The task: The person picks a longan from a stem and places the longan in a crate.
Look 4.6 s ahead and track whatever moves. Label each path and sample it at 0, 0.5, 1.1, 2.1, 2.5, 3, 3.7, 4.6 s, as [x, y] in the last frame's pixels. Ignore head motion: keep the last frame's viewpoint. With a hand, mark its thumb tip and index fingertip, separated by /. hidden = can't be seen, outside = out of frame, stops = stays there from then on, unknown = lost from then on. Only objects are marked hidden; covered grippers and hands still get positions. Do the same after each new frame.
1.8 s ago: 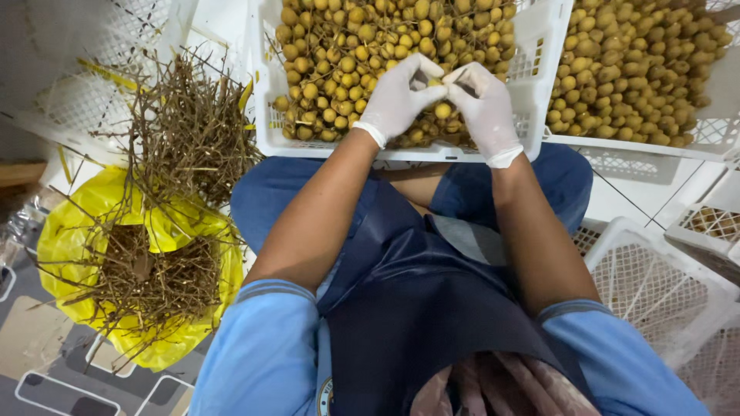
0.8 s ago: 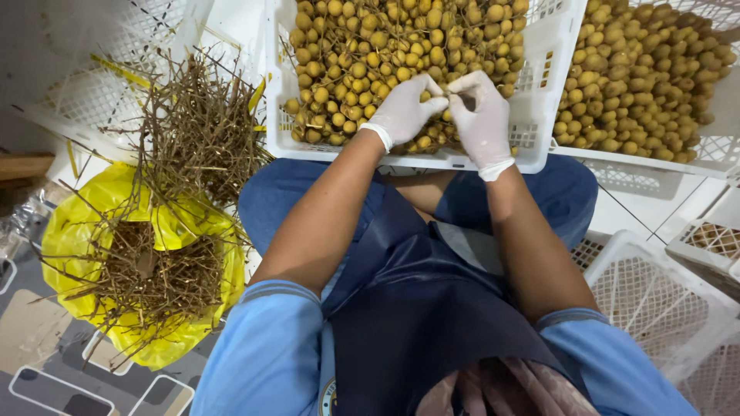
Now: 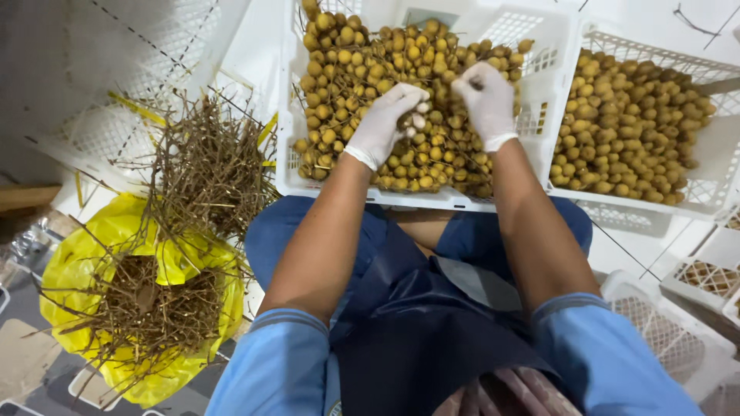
handful of longans: [409, 116] [429, 119] [442, 129] [435, 115] [428, 108] [332, 79] [415, 104] [412, 127]
thin longan stem: [468, 86] [478, 88] [484, 98] [458, 116] [476, 115] hidden hidden hidden
left hand: [422, 94]/[425, 99] [454, 122]/[451, 120] [447, 136]/[451, 123] [456, 126]/[448, 118] [441, 116]/[449, 105] [314, 37]/[325, 67] [425, 112]/[425, 94] [427, 133]/[418, 138]
right hand: [455, 81]/[461, 87] [467, 98]/[467, 105] [486, 111]/[492, 114] [466, 116]/[465, 119] [473, 117]/[474, 121] [390, 85]/[397, 86] [484, 137]/[482, 140] [427, 147]/[433, 136]

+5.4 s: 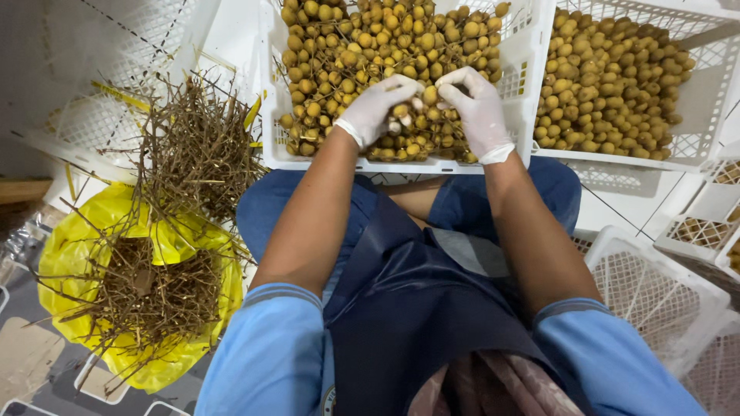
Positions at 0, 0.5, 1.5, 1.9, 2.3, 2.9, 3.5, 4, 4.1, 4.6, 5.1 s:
handful of longans: [405, 109] [402, 91] [399, 88] [446, 112] [463, 122] [430, 129] [420, 140] [415, 132] [403, 111] [556, 105] hidden
small handful of longans: hidden hidden hidden [476, 88] [494, 98] [466, 139] [450, 153] [499, 131] [516, 126] [617, 127] hidden
left hand: [421, 87]/[422, 91] [424, 88]/[417, 93] [414, 83]/[413, 92] [461, 122]/[460, 115] [476, 128]/[471, 125] [412, 108]/[435, 112] [410, 117]/[431, 122] [429, 119]/[435, 121] [421, 117]/[411, 104] [582, 111]/[576, 103] [519, 76]/[522, 68]
right hand: [440, 87]/[438, 89] [433, 83]/[428, 78] [440, 95]/[441, 82] [476, 93]/[477, 80] [498, 102]/[498, 95] [467, 114]/[450, 99] [448, 143]/[443, 126] [509, 109]/[495, 104] [532, 104]/[515, 101] [640, 114]/[636, 108] [554, 115]/[559, 74]

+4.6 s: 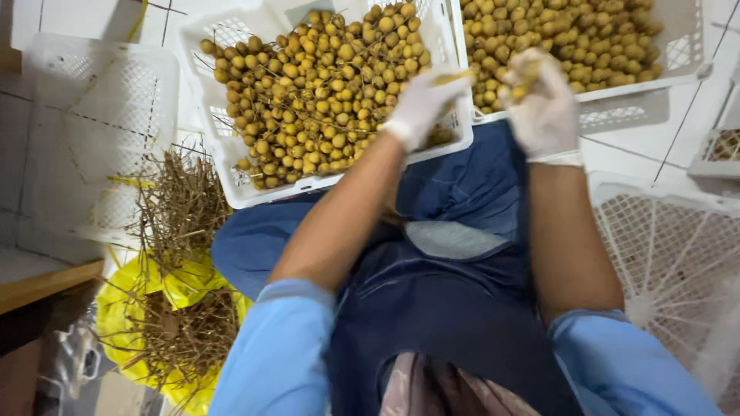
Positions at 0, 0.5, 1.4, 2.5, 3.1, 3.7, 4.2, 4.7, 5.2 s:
branched longan stem: hidden hidden hidden [365, 79] [335, 122] [324, 122] [302, 129] [175, 177] hidden
few yellow-brown longans: hidden hidden hidden [340, 92] [311, 139] [297, 136] [240, 166] [180, 199] [113, 312]
left hand: [472, 80]/[476, 71] [384, 74]/[398, 61] [262, 114]/[261, 105] [288, 119]/[286, 105] [319, 143]/[307, 137] [294, 130]/[302, 134] [311, 130]/[307, 133] [186, 186]/[183, 174] [102, 300]/[103, 312]
right hand: [538, 61]/[532, 56] [486, 82]/[474, 42] [547, 18]/outside [348, 87]/[350, 88] [317, 132]/[314, 126] [329, 106]/[325, 105] [303, 118]/[292, 129] [160, 181]/[168, 197] [193, 152]/[189, 159]

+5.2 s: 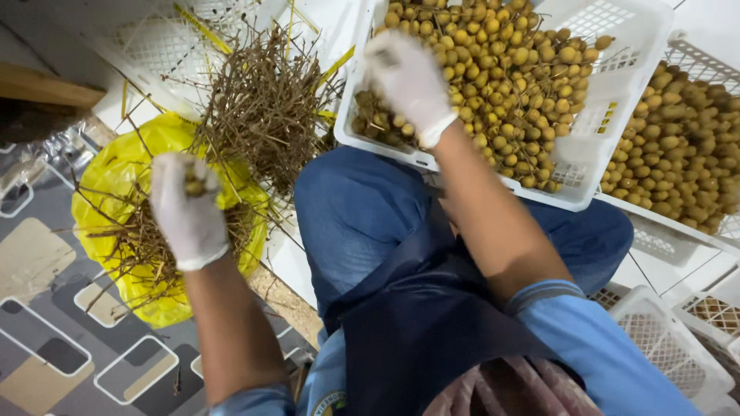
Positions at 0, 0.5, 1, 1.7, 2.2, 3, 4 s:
few yellow-brown longans: [194, 183] [385, 84] [424, 93] [468, 103] [468, 120] [495, 140] [457, 121]
left hand: [186, 161]/[187, 178] [384, 56]/[397, 62] [437, 80]/[452, 65] [487, 103]/[482, 78] [481, 104]/[495, 110] [518, 128]/[499, 141] [474, 98]/[471, 106]
right hand: [373, 57]/[364, 62] [408, 72]/[427, 76] [521, 102]/[527, 114] [493, 119]/[492, 103] [518, 118]/[516, 125] [517, 131]/[517, 141] [546, 135]/[540, 137]

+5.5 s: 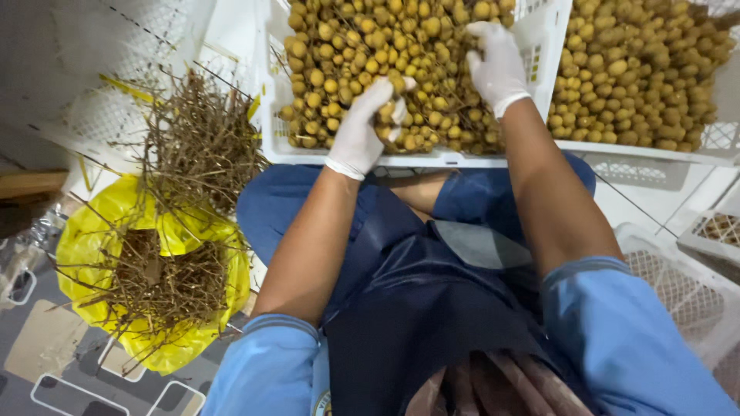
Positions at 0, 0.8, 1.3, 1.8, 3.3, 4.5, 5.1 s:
slender brown longan twig: hidden [524, 77] [500, 80] [445, 94] [431, 123] [405, 147] [404, 144]
small handful of longans: hidden hidden hidden [427, 141] [433, 150] [401, 157] [416, 157]
left hand: [388, 83]/[416, 82] outside [405, 93]/[416, 69] [443, 116]/[444, 98] [416, 110]/[426, 130] [373, 122]/[386, 134] [392, 124]/[370, 110]
right hand: [468, 56]/[465, 32] [513, 82]/[511, 79] [477, 88]/[471, 83] [429, 99]/[433, 93] [456, 128]/[439, 109] [416, 145]/[424, 149] [402, 163]/[413, 145]

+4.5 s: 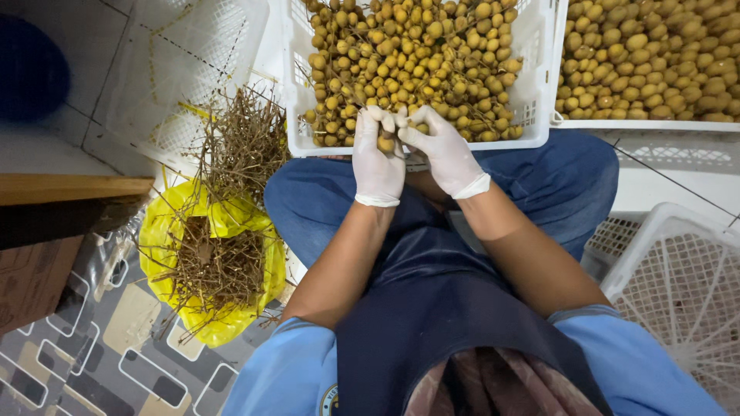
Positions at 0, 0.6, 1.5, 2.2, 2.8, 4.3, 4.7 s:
slender brown longan twig: [391, 129] [390, 126] [382, 145] [368, 133] [182, 141] hidden hidden
small handful of longans: [388, 139] [401, 138] [595, 51] hidden hidden hidden hidden
short longan sprig: hidden hidden hidden hidden hidden [441, 111] [491, 69]
round longan: hidden hidden hidden hidden hidden [423, 120] [397, 114]
left hand: [362, 110]/[375, 120] [374, 108]/[361, 102] [370, 115]/[378, 120] [369, 118]/[382, 116] [198, 157]/[187, 151] [436, 122]/[422, 110] [409, 119]/[419, 102]
right hand: [398, 125]/[407, 129] [387, 142]/[399, 127] [570, 50]/[575, 39] [374, 154]/[379, 139] [589, 55]/[599, 38] [432, 121]/[440, 118] [471, 85]/[471, 94]

